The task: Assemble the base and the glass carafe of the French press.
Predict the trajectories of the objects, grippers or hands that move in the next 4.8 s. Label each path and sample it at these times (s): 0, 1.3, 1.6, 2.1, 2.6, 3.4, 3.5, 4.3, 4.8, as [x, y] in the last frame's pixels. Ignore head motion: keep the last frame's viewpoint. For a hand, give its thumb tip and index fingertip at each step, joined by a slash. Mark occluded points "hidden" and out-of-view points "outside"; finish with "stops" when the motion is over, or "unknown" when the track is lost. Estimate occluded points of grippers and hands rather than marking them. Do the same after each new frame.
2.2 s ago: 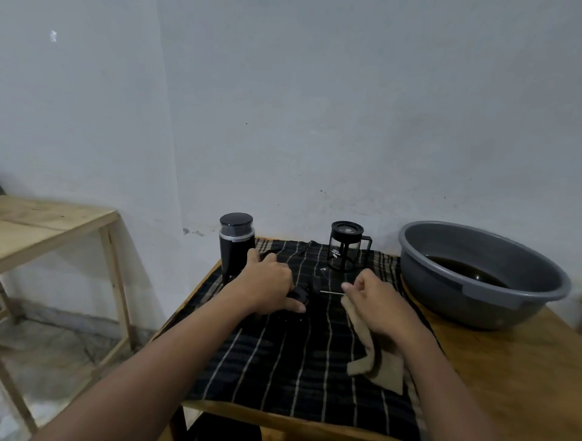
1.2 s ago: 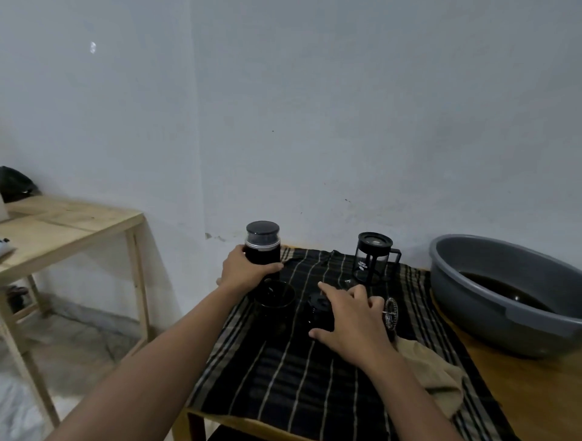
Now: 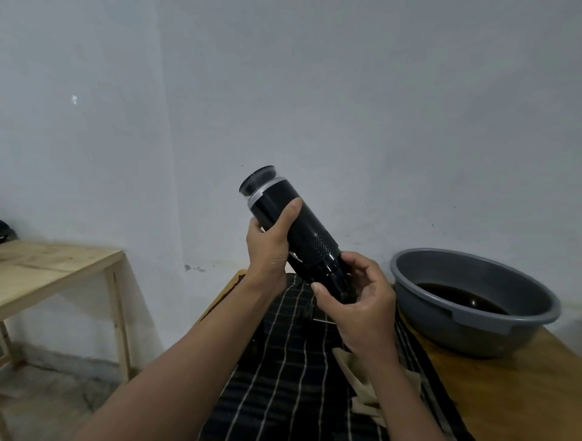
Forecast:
black cylindrical coffee maker body: [289, 221] [285, 215] [298, 219] [283, 224] [267, 231] [264, 228] [258, 227] [219, 247] [268, 253]
round black screw cap: [338, 280] [335, 279] [341, 289] [332, 275] [316, 286] [289, 302] [281, 301] hidden hidden
dark translucent cup: [239, 338] [239, 338] [239, 338] [239, 338] [239, 338] [239, 338] [239, 338] [268, 313] [285, 350]
left hand: [303, 204]/[290, 209] [307, 198]/[310, 208] [323, 207]/[314, 204] [304, 197]/[297, 209] [285, 205]/[281, 215] [299, 237]/[285, 215] [287, 234]/[279, 216] [237, 228]/[235, 231] [287, 244]/[296, 244]
right hand: [315, 287]/[340, 256] [331, 274]/[343, 258] [356, 264]/[335, 259] [353, 255]/[309, 268] [338, 259]/[308, 260] [293, 269]/[273, 271] [280, 267]/[259, 268] [243, 332]/[266, 294] [267, 337]/[268, 329]

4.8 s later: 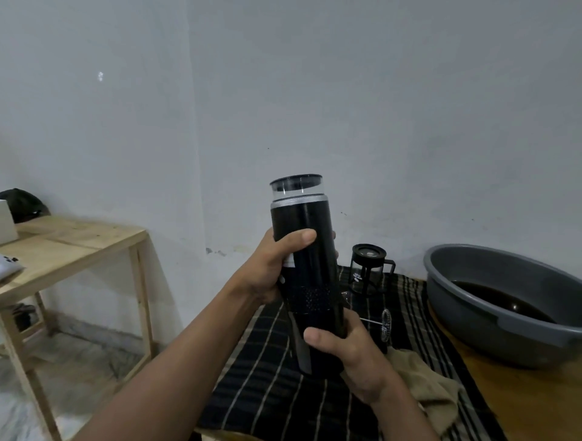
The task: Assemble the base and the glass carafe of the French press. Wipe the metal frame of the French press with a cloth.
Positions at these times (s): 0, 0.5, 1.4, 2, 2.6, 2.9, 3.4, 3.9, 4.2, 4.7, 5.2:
black cylindrical coffee maker body: [306, 246] [313, 244] [273, 257] stops
dark translucent cup: [317, 349] [324, 340] [269, 311] stops
glass French press carafe with black frame: [367, 270] [367, 270] [367, 270] [367, 270] [371, 265] [366, 266] [370, 251] [396, 240] [430, 251] [418, 254] [408, 249]
beige wiping cloth: [425, 386] [425, 386] [425, 386] [425, 386] [425, 386] [425, 386] [414, 383] [437, 251] [429, 278] [437, 282] [456, 278]
left hand: [327, 236]/[332, 236] [332, 233]/[326, 231] [295, 251]/[269, 235] [277, 223]/[247, 210] [386, 268]/[359, 231] [374, 256]/[354, 225] [356, 222]/[341, 225] [394, 205]/[378, 224] [408, 223]/[398, 238] [401, 223]/[389, 238] [375, 218]/[375, 232]
right hand: [300, 335]/[299, 325] [305, 328]/[313, 323] [296, 298]/[290, 272] [332, 282]/[332, 254] [393, 272]/[394, 262] [395, 262]/[394, 249] [398, 370]/[403, 363] [439, 222]/[434, 210] [433, 241]/[422, 228] [449, 244]/[441, 223] [484, 233]/[444, 236]

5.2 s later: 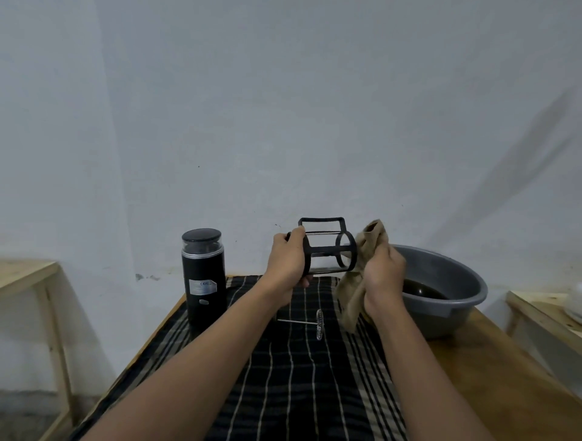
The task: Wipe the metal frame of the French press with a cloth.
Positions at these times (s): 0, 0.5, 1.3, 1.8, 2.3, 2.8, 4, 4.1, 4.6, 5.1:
glass French press carafe with black frame: [328, 252] [322, 257] [309, 244] [302, 243] [313, 244] [320, 249] [315, 246] [324, 250] [324, 236] [308, 223]
beige wiping cloth: [359, 271] [344, 288] [336, 259] [327, 257] [308, 240] [314, 241] [313, 245] [318, 243] [315, 228] [308, 229]
left hand: [298, 227]/[301, 240] [296, 222]/[299, 237] [290, 207]/[296, 226] [283, 203]/[278, 218] [302, 209]/[307, 228] [316, 211]/[311, 225] [311, 208]/[309, 225] [324, 211]/[312, 223] [282, 202]/[311, 225] [286, 204]/[305, 219]
right hand: [382, 232]/[355, 238] [332, 262]/[326, 265] [337, 263]/[351, 246] [350, 266]/[363, 247] [288, 299]/[294, 249] [284, 309]/[297, 252] [291, 321]/[301, 262] [283, 313]/[301, 255] [291, 306]/[307, 249] [298, 302]/[304, 250]

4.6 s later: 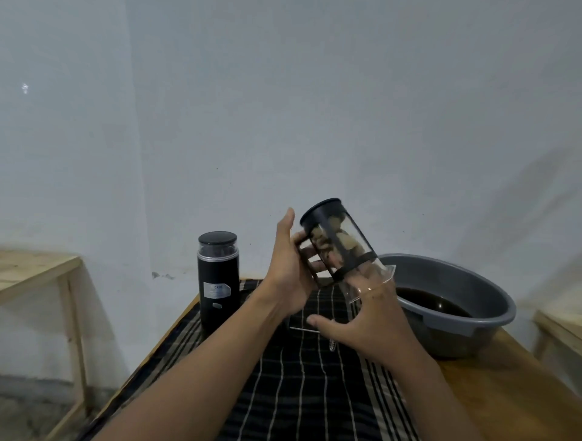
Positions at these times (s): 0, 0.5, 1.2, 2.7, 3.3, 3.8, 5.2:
glass French press carafe with black frame: [342, 246] [325, 231] [315, 241] [301, 262] [328, 286] [320, 287] [356, 278]
beige wiping cloth: [335, 238] [329, 241] [334, 267] [319, 294] [368, 266] [358, 280] [346, 269]
left hand: [299, 209]/[328, 232] [304, 211]/[323, 226] [322, 208]/[324, 230] [294, 237]/[298, 256] [330, 244]/[322, 256] [331, 249]/[309, 251] [332, 259]/[324, 266]
right hand: [306, 317]/[323, 258] [314, 315]/[322, 259] [303, 322]/[305, 281] [319, 307]/[321, 288] [351, 251]/[349, 253] [347, 244]/[343, 279] [344, 275]/[342, 251]

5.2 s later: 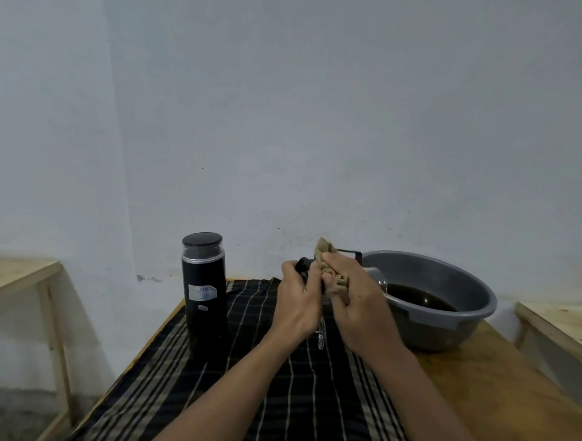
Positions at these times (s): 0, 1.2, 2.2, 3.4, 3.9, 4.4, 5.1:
glass French press carafe with black frame: [342, 276] [333, 277] [316, 268] [321, 281] [314, 271] [316, 265] [303, 283]
beige wiping cloth: [331, 267] [380, 260] [339, 267] [359, 260] [362, 286] [339, 294] [335, 283]
left hand: [317, 258]/[310, 265] [304, 257]/[331, 288] [303, 249]/[297, 260] [289, 278]/[312, 290] [277, 267]/[307, 282] [303, 250]/[291, 265] [311, 302]/[294, 262]
right hand: [329, 274]/[327, 250] [365, 256]/[376, 241] [337, 268]/[333, 243] [352, 268]/[352, 244] [367, 265]/[353, 265] [351, 266]/[328, 273] [319, 271]/[314, 263]

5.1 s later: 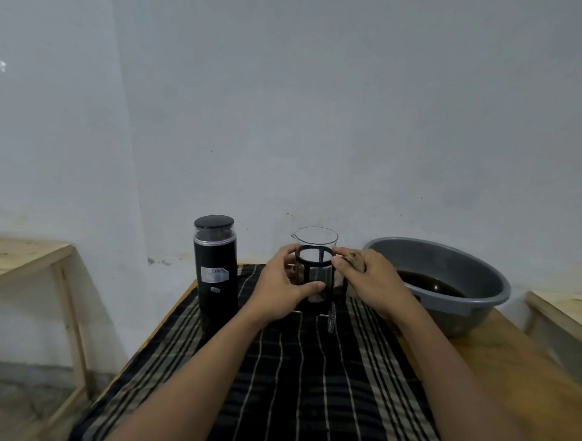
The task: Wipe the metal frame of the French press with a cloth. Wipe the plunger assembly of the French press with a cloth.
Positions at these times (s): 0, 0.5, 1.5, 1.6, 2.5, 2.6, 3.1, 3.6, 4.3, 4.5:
glass French press carafe with black frame: [316, 266] [302, 313] [299, 311] [299, 311] [300, 315] [299, 316] [298, 317] [298, 318] [309, 321] [309, 321]
metal plunger with black lid: [311, 315] [311, 315] [310, 270] [320, 257] [282, 279] [281, 285] [273, 305] [282, 306] [302, 268] [295, 261]
beige wiping cloth: [354, 266] [353, 323] [359, 358] stops
left hand: [323, 286]/[306, 246] [312, 336]/[297, 293] [311, 338]/[291, 300] [314, 339]/[290, 302] [316, 338]/[288, 302] [316, 338]/[288, 301] [315, 337]/[287, 299] [320, 337]/[287, 301] [325, 286]/[281, 235] [318, 247]/[294, 198]
right hand: [332, 255]/[327, 247] [350, 283]/[353, 318] [322, 276]/[320, 277] [326, 252]/[327, 258] [298, 284]/[320, 257] [301, 289]/[311, 246] [284, 288]/[307, 279] [296, 283]/[297, 271] [295, 252]/[306, 224] [294, 224]/[307, 195]

